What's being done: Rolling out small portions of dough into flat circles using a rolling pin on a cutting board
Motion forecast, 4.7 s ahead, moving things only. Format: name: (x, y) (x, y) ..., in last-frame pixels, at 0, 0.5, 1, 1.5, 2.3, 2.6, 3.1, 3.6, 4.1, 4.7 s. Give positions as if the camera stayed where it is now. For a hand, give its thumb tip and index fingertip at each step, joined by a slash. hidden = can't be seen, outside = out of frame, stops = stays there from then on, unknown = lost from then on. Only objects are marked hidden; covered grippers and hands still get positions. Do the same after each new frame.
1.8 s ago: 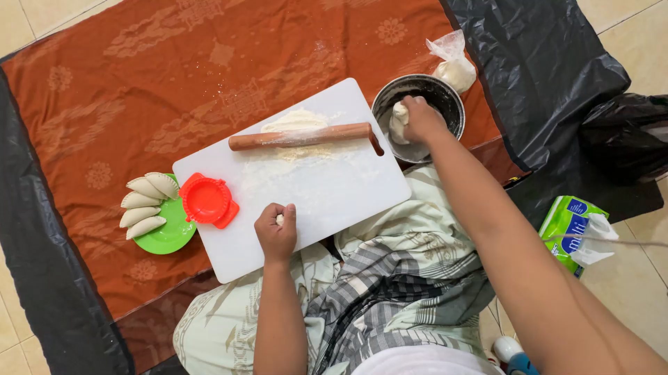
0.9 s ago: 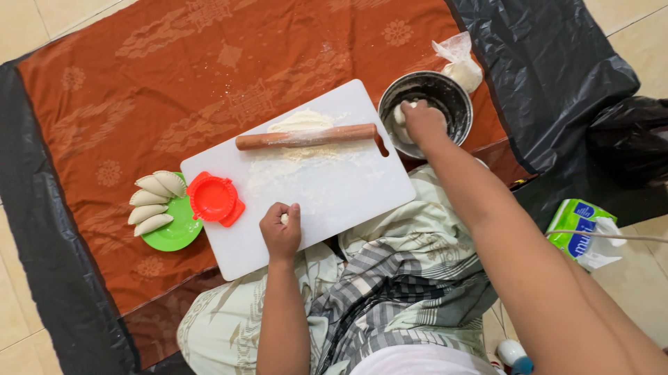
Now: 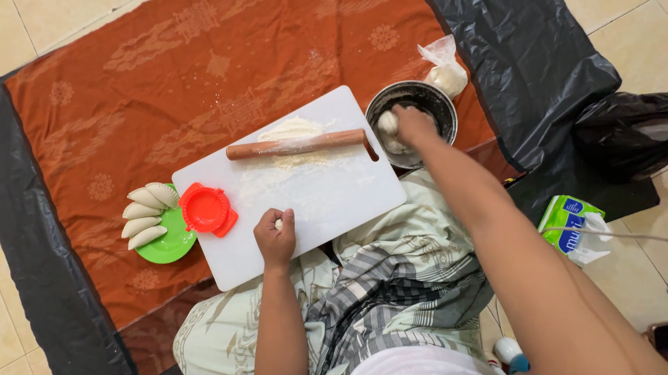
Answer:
right hand: (398, 135)/(393, 112) (384, 121)/(397, 117) (392, 151)/(395, 126) (395, 134)/(403, 114) (401, 130)/(398, 111) (399, 144)/(391, 119) (389, 149)/(399, 108) (390, 135)/(396, 119) (388, 136)/(400, 113) (396, 149)/(401, 127)

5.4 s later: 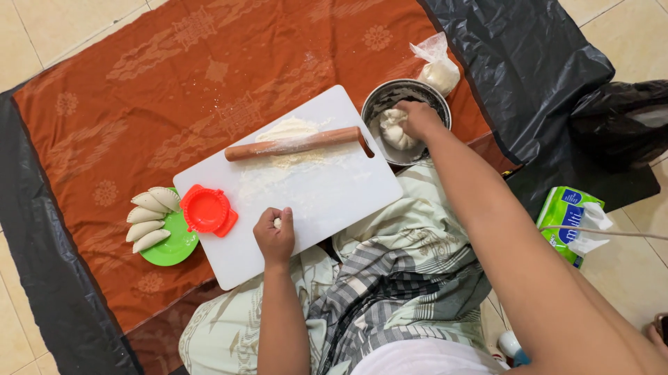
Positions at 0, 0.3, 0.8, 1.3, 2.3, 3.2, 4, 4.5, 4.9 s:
large lump of white dough: (397, 128) (396, 136) (390, 132) (386, 133) (401, 132) (398, 132) (394, 148) stops
small ball of white dough: (278, 223) (278, 222) (279, 224) (281, 222) (280, 221) (270, 225) (306, 208) (330, 197) (275, 215)
left hand: (288, 209)/(287, 223) (289, 208)/(287, 223) (290, 210)/(288, 225) (291, 208)/(290, 224) (289, 208)/(288, 222) (272, 213)/(268, 210) (262, 206)/(284, 200) (276, 205)/(289, 193) (248, 208)/(262, 208)
right hand: (403, 122)/(396, 108) (391, 116)/(399, 122) (382, 140)/(389, 122) (378, 134)/(392, 127) (392, 135)/(398, 115) (399, 132)/(408, 99) (294, 213)/(298, 214) (305, 194)/(314, 198) (299, 229)/(284, 198)

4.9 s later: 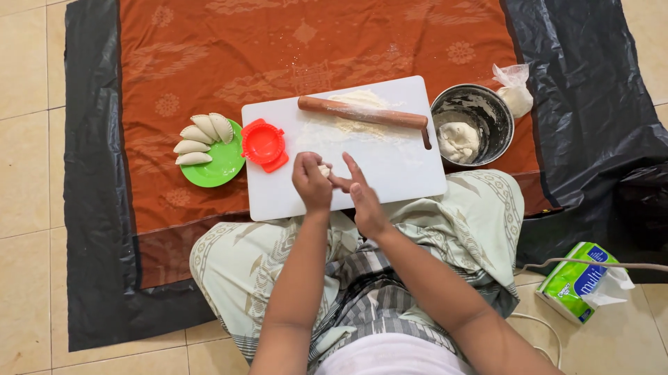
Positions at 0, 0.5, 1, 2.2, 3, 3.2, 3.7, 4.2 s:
small ball of white dough: (324, 171) (349, 172) (375, 173) (316, 173) (310, 176) stops
left hand: (303, 155)/(315, 160) (314, 152)/(330, 157) (343, 165)/(352, 155) (316, 157)/(316, 151) (303, 156)/(310, 150) stops
right hand: (353, 183)/(343, 155) (342, 175)/(332, 175) (385, 151)/(380, 149) (461, 142)/(475, 129) (466, 138)/(473, 133) (474, 136)/(475, 132) (478, 146)/(479, 140) (480, 135)/(483, 128)

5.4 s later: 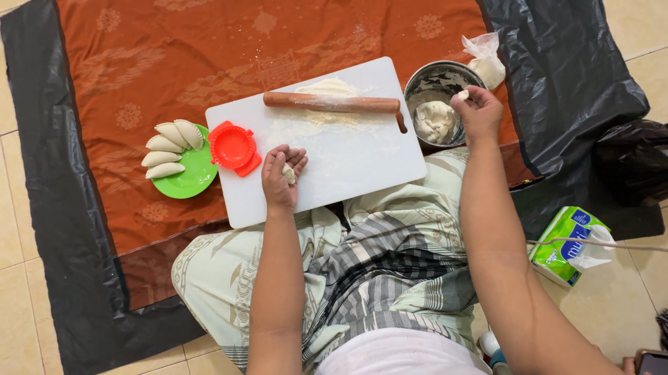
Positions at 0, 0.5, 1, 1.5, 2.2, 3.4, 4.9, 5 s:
small ball of white dough: (289, 174) (282, 173) (284, 175) (291, 177) (301, 181) (324, 172) (300, 188) (299, 191)
left hand: (280, 154)/(285, 147) (271, 155)/(278, 142) (272, 154)/(283, 167) (293, 160)/(312, 155) (280, 167)/(298, 173) (319, 171)/(324, 157) (284, 170)/(295, 182) (286, 171)/(302, 185)
right hand: (452, 98)/(467, 89) (449, 101)/(457, 97) (458, 100)/(458, 96) (332, 156)/(331, 166) (327, 185)/(312, 165) (334, 173)/(331, 155) (324, 192)/(301, 186) (330, 194)/(309, 186)

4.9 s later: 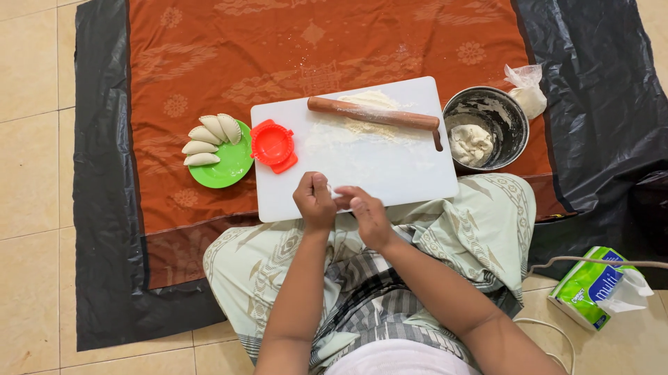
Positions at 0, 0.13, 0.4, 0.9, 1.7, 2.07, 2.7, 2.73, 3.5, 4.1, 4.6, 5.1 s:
small ball of white dough: (331, 193) (330, 195) (349, 193) (385, 188) hidden hidden hidden hidden hidden (340, 182) (370, 188) (393, 182)
left hand: (319, 173)/(327, 187) (320, 175)/(332, 191) (327, 176)/(339, 166) (336, 183)/(350, 170) (334, 181)/(342, 193) (325, 171)/(341, 169) (349, 170)/(352, 167) (343, 167)/(348, 169) (351, 167)/(363, 167) (323, 168)/(339, 172) (354, 163)/(360, 171) (365, 172)/(371, 166)
right hand: (354, 197)/(333, 190) (361, 199)/(341, 191) (352, 188)/(345, 189) (362, 181)/(375, 186) (361, 207)/(352, 195) (368, 184)/(362, 187) (389, 187)/(371, 162) (380, 189)/(366, 166) (374, 167)/(379, 171) (380, 195)/(368, 161) (381, 188)/(363, 173) (405, 157)/(394, 162)

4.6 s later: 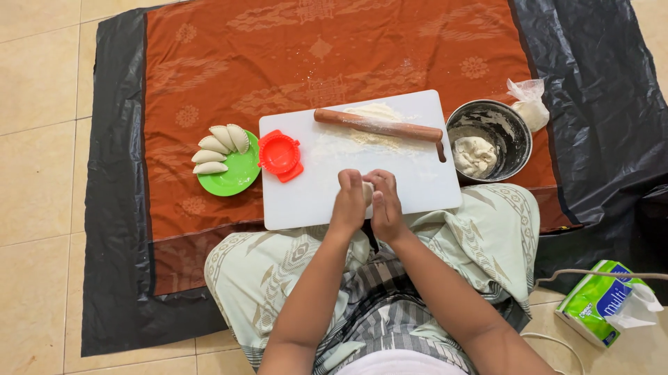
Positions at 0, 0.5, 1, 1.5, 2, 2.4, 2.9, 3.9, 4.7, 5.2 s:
small ball of white dough: (367, 193) (390, 187) (336, 189) (370, 200) hidden hidden hidden hidden (393, 188) (336, 199)
left hand: (351, 168)/(358, 177) (363, 176)/(368, 172) (325, 166)/(341, 181) (336, 171)/(339, 172) (356, 175)/(349, 164) (342, 172)/(356, 183) (338, 168)/(354, 166) (346, 172)/(351, 196) (364, 178)/(366, 173) (326, 178)/(336, 195)
right hand: (378, 192)/(361, 178) (401, 162)/(391, 168) (379, 185)/(363, 179) (371, 192)/(365, 182) (387, 191)/(368, 169) (386, 192)/(369, 173) (372, 186)/(368, 180) (375, 211)/(361, 187) (379, 179)/(383, 174) (388, 202)/(359, 179)

